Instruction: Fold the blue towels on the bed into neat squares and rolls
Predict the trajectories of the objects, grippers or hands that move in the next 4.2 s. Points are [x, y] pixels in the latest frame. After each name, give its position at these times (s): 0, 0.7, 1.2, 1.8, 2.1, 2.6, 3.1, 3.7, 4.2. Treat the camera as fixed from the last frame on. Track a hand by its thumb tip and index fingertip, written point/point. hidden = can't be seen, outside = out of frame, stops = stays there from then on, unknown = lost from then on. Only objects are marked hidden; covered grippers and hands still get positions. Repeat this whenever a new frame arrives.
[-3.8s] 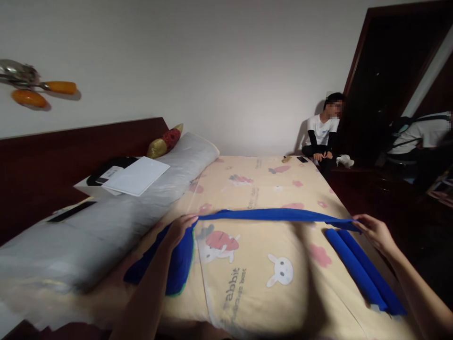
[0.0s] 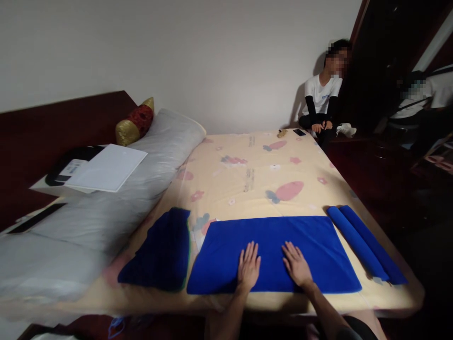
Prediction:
left hand: [256, 259]/[256, 245] [263, 241]/[265, 228] [224, 231]/[221, 221] [221, 226]/[218, 217] [263, 231]/[264, 219] [219, 228]/[213, 219] [246, 239]/[245, 226] [210, 276]/[207, 262] [261, 265]/[262, 251]
right hand: [286, 260]/[283, 247] [268, 245]/[264, 233] [313, 230]/[317, 219] [311, 226]/[313, 218] [269, 232]/[266, 222] [315, 227]/[320, 218] [298, 236]/[301, 225] [336, 277]/[338, 259] [280, 267]/[279, 252]

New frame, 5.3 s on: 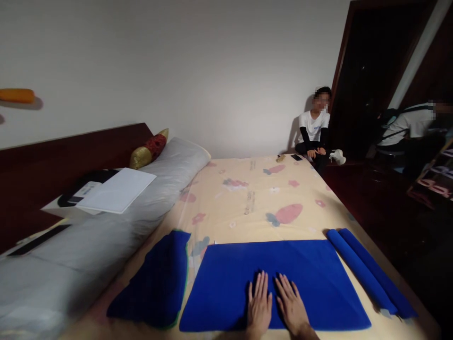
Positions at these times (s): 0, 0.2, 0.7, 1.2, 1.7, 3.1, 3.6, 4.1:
left hand: [266, 294]/[267, 277] [263, 298]/[265, 280] [223, 292]/[219, 276] [237, 274]/[237, 260] [260, 261]/[261, 247] [270, 249]/[274, 243] [266, 242]/[267, 241] [265, 238]/[266, 238]
right hand: [279, 299]/[277, 281] [284, 300]/[281, 282] [316, 294]/[318, 275] [312, 273]/[313, 258] [273, 268]/[271, 254] unknown

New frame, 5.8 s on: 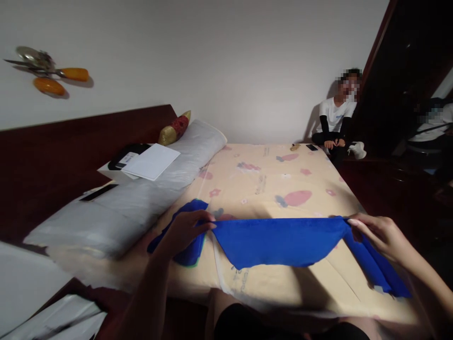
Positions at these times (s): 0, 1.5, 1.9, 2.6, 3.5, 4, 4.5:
left hand: [213, 222]/[208, 221] [251, 273]/[251, 276] [260, 266]/[257, 271] [265, 267]/[264, 250] [257, 262]/[258, 247] [276, 251]/[279, 237] [261, 242]/[265, 233]
right hand: [350, 224]/[350, 233] [317, 280]/[321, 289] [315, 271]/[314, 277] [298, 272]/[300, 255] [305, 269]/[306, 253] [278, 253]/[275, 240] [291, 247]/[291, 234]

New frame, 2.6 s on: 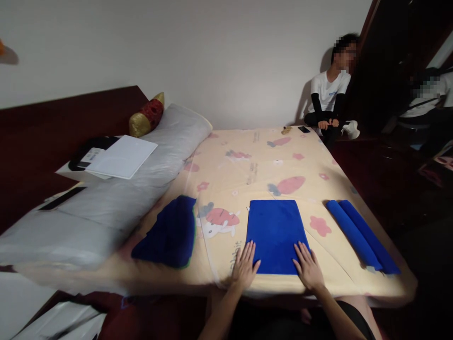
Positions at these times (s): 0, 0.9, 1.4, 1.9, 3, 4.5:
left hand: [260, 261]/[257, 244] [251, 257]/[252, 241] [271, 243]/[273, 229] [255, 236]/[258, 226] [262, 209]/[264, 200] [262, 256]/[264, 242]
right hand: [294, 261]/[295, 245] [300, 258]/[301, 242] [273, 244]/[270, 232] [285, 238]/[286, 225] [277, 212]/[277, 205] [286, 256]/[286, 241]

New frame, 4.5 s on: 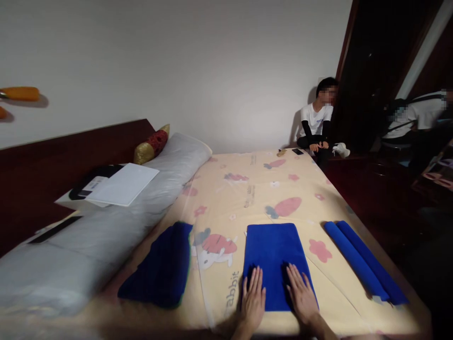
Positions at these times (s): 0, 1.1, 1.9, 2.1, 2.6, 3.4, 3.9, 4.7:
left hand: [261, 289]/[263, 271] [251, 320]/[262, 305] [236, 305]/[242, 300] [238, 301]/[243, 296] [251, 303]/[253, 294] [252, 297]/[252, 292] [250, 300]/[253, 291] [248, 303]/[256, 296]
right hand: [287, 287]/[286, 269] [310, 318]/[297, 307] [317, 299]/[310, 292] [318, 298]/[309, 283] [315, 300]/[308, 295] [320, 318]/[309, 301] [311, 305]/[306, 299] [316, 302]/[304, 294]

